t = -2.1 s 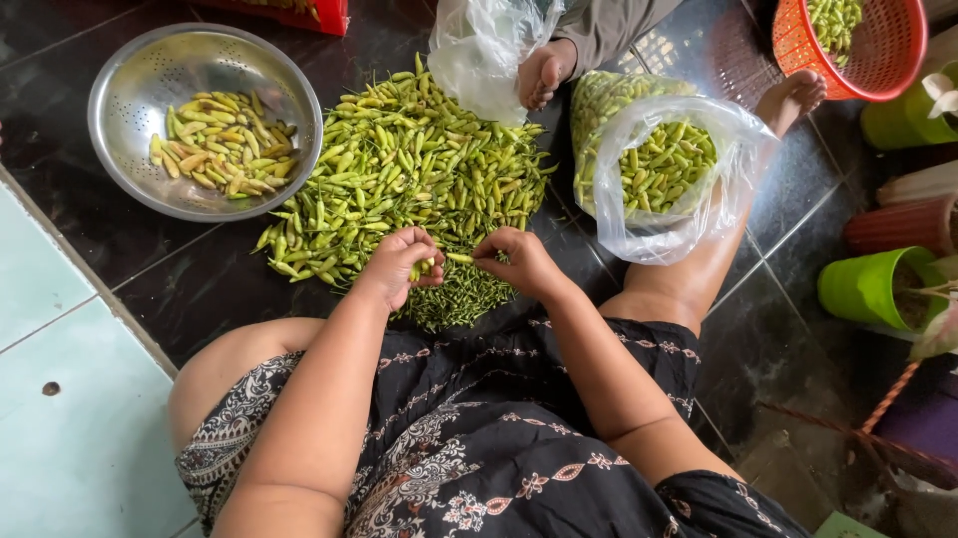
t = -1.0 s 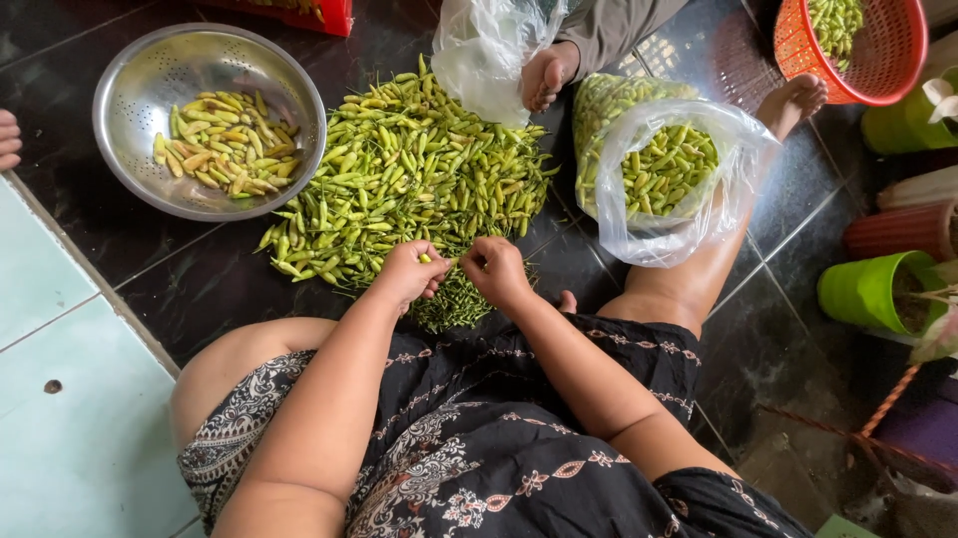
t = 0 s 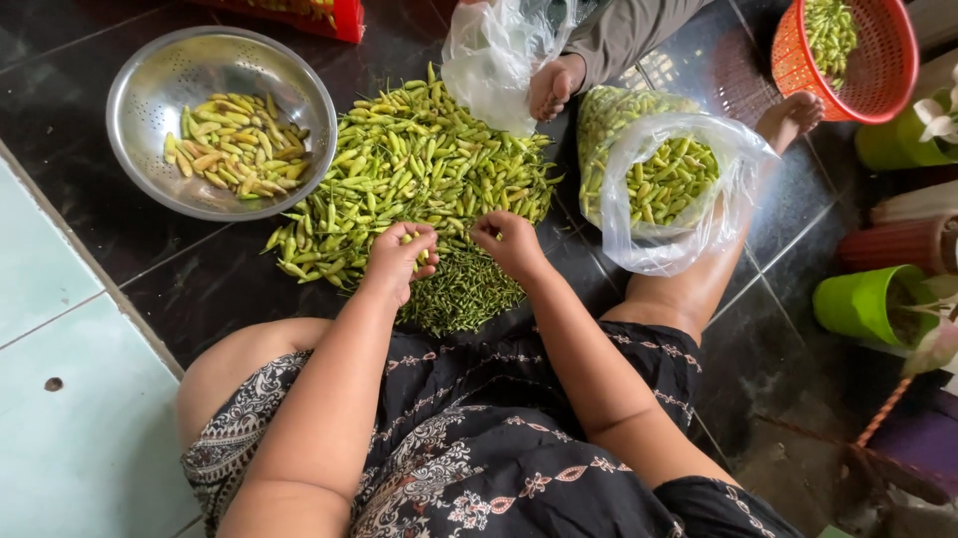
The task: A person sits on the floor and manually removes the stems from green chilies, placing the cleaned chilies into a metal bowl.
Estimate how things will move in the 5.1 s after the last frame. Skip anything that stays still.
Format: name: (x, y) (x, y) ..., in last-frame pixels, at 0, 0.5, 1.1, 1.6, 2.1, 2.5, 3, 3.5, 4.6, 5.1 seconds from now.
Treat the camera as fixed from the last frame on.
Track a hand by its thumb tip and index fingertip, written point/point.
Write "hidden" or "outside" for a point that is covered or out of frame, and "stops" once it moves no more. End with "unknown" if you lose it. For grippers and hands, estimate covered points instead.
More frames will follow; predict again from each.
handful of green chilies: (415, 248) (427, 260) (398, 244) (390, 239) (418, 252) (424, 258) (424, 257) (420, 246) (420, 258) (423, 260)
green chili: hidden hidden hidden hidden hidden hidden hidden hidden (480, 181) (450, 239)
left hand: (433, 236)/(427, 231) (446, 242)/(441, 242) (396, 217)/(394, 220) (387, 207)/(383, 211) (435, 227)/(427, 228) (444, 238)/(438, 237) (446, 241)/(443, 240) (445, 248)/(442, 243) (436, 229)/(434, 225) (442, 231)/(435, 232)
right hand: (476, 230)/(477, 229) (462, 252)/(461, 250) (470, 259)/(470, 254) (433, 248)/(446, 244) (448, 249)/(451, 243) (452, 254)/(458, 251) (459, 242)/(454, 247) (464, 238)/(464, 246) (485, 175)/(491, 174) (449, 252)/(451, 232)

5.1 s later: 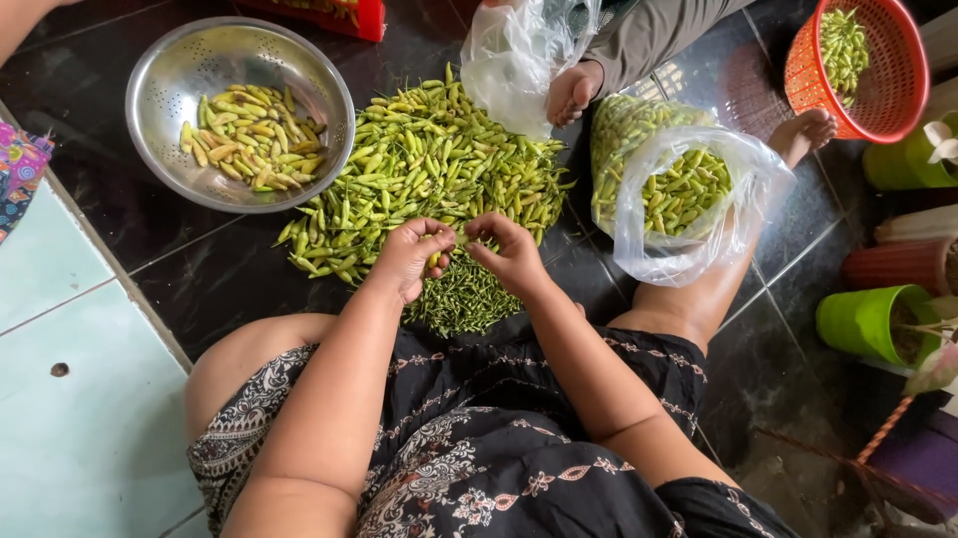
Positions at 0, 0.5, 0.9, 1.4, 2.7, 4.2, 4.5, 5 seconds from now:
handful of green chilies: (434, 257) (437, 262) (425, 253) (398, 238) (405, 229) (413, 236) (428, 249) (433, 250)
left hand: (455, 229)/(447, 229) (461, 239)/(455, 236) (441, 223)/(434, 223) (401, 206)/(393, 208) (424, 207)/(419, 206) (411, 214)/(408, 212) (439, 227)/(436, 222) (461, 235)/(451, 231)
right hand: (461, 250)/(465, 231) (472, 241)/(473, 234) (499, 215)/(500, 217) (463, 192)/(466, 185) (435, 217)/(437, 208) (465, 211)/(465, 213) (469, 210)/(474, 201) (457, 223)/(468, 234)

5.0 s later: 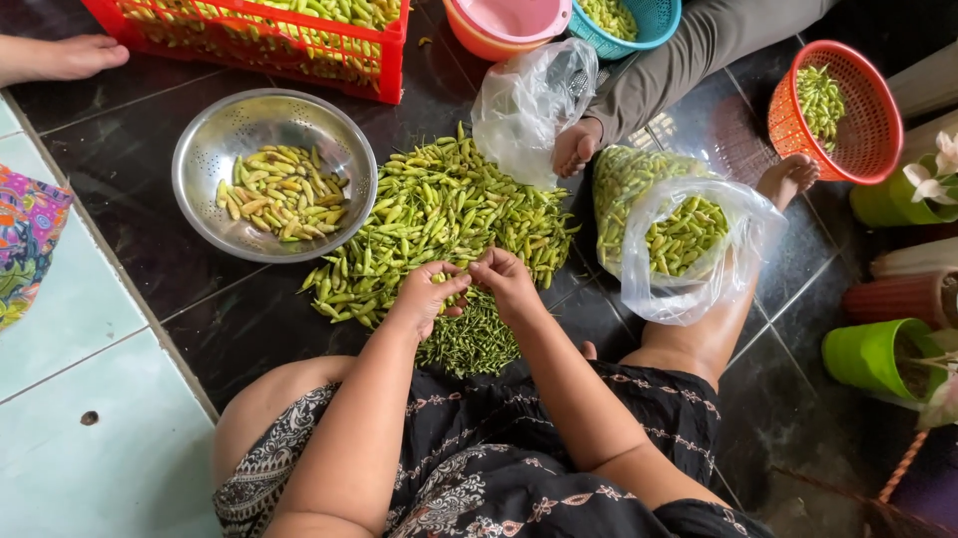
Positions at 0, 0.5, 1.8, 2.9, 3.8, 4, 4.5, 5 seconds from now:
left hand: (471, 276)/(461, 272) (466, 271)/(456, 272) (462, 307)/(454, 308) (666, 535)/(673, 468) (355, 537)/(355, 497) (316, 531)/(294, 482) outside outside
right hand: (467, 264)/(478, 274) (482, 248)/(485, 262) (494, 334)/(483, 337) (613, 388)/(603, 383) (690, 413)/(698, 387) (672, 504)/(707, 472) (666, 499)/(711, 473) (660, 493)/(708, 465)

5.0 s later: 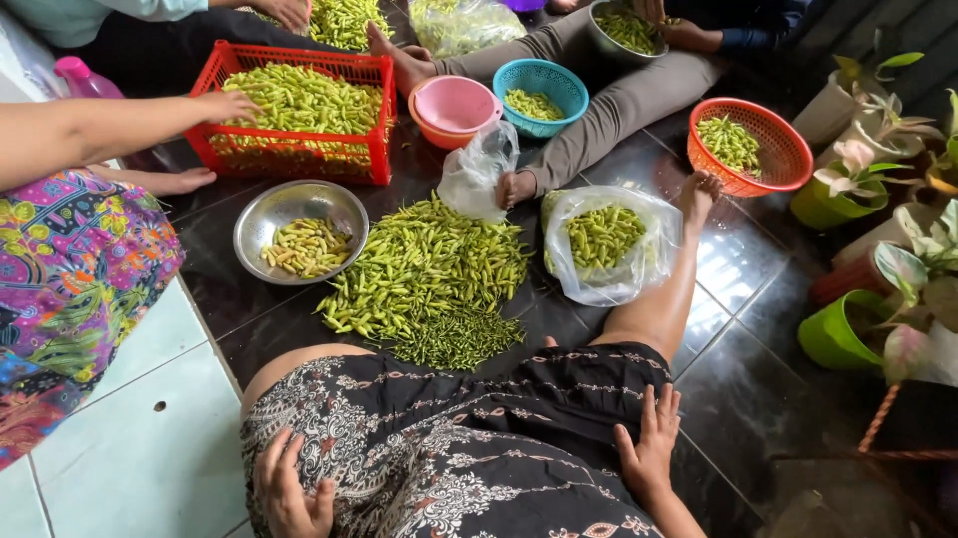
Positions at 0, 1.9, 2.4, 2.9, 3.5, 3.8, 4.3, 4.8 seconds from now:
right hand: (618, 428)/(650, 389) (633, 439)/(671, 398) (595, 400)/(617, 359) (442, 289)/(439, 260) (388, 234)/(374, 221) (399, 253)/(397, 239) (401, 237)/(400, 234) (416, 285)/(418, 279)

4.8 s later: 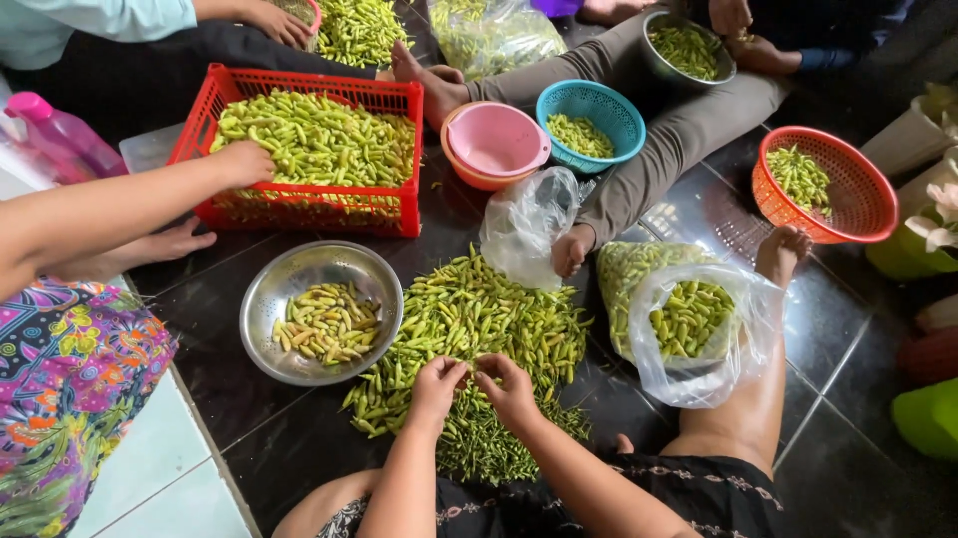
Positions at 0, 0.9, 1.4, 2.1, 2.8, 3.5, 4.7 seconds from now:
handful of green chilies: hidden hidden (447, 361) (452, 369) (450, 364) (450, 374) (461, 379)
left hand: (466, 361)/(467, 366) (448, 348)/(449, 351) (464, 352)/(462, 356) (472, 367)/(468, 365) (446, 358)/(445, 353) (454, 356)/(455, 353) (464, 354)/(471, 366)
right hand: (475, 371)/(476, 362) (475, 344)/(476, 321) (476, 361)/(477, 361) (486, 363)/(490, 371) (519, 363)/(522, 368) (514, 288)/(517, 295) (476, 346)/(481, 350)

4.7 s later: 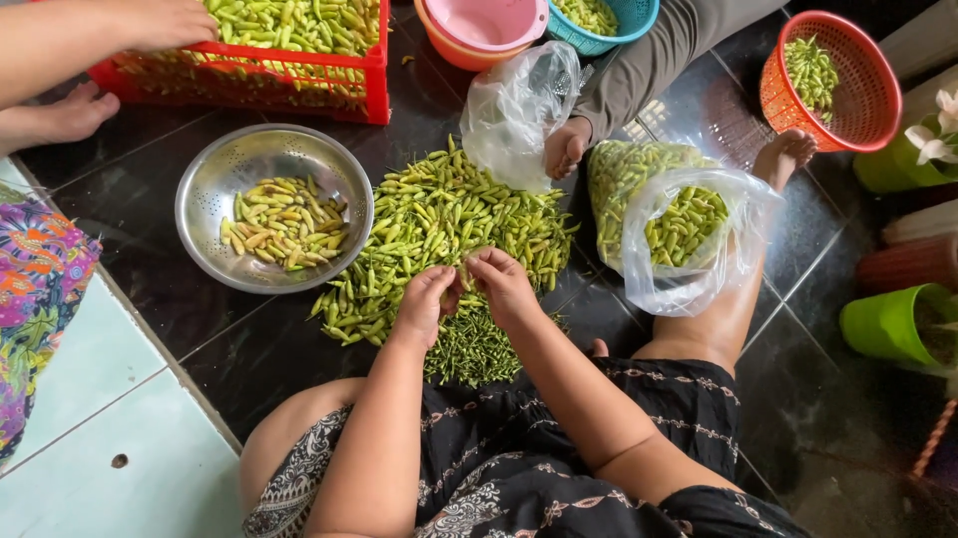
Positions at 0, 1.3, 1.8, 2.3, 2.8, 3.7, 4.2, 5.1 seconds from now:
handful of green chilies: (449, 294) (427, 288) (433, 291) (444, 292) (446, 292) (428, 286) stops
left hand: (452, 268)/(460, 280) (424, 261)/(430, 268) (430, 260)/(435, 268) (443, 264)/(446, 269) (455, 270)/(453, 271) (423, 262)/(429, 265) (415, 260)/(422, 263) (434, 257)/(430, 261)
right hand: (467, 259)/(472, 264) (448, 211)/(467, 209) (466, 219)/(479, 217) (459, 243)/(461, 241) (462, 255)/(467, 262) (482, 287)/(481, 288) (446, 254)/(448, 238) (453, 268)/(455, 261)

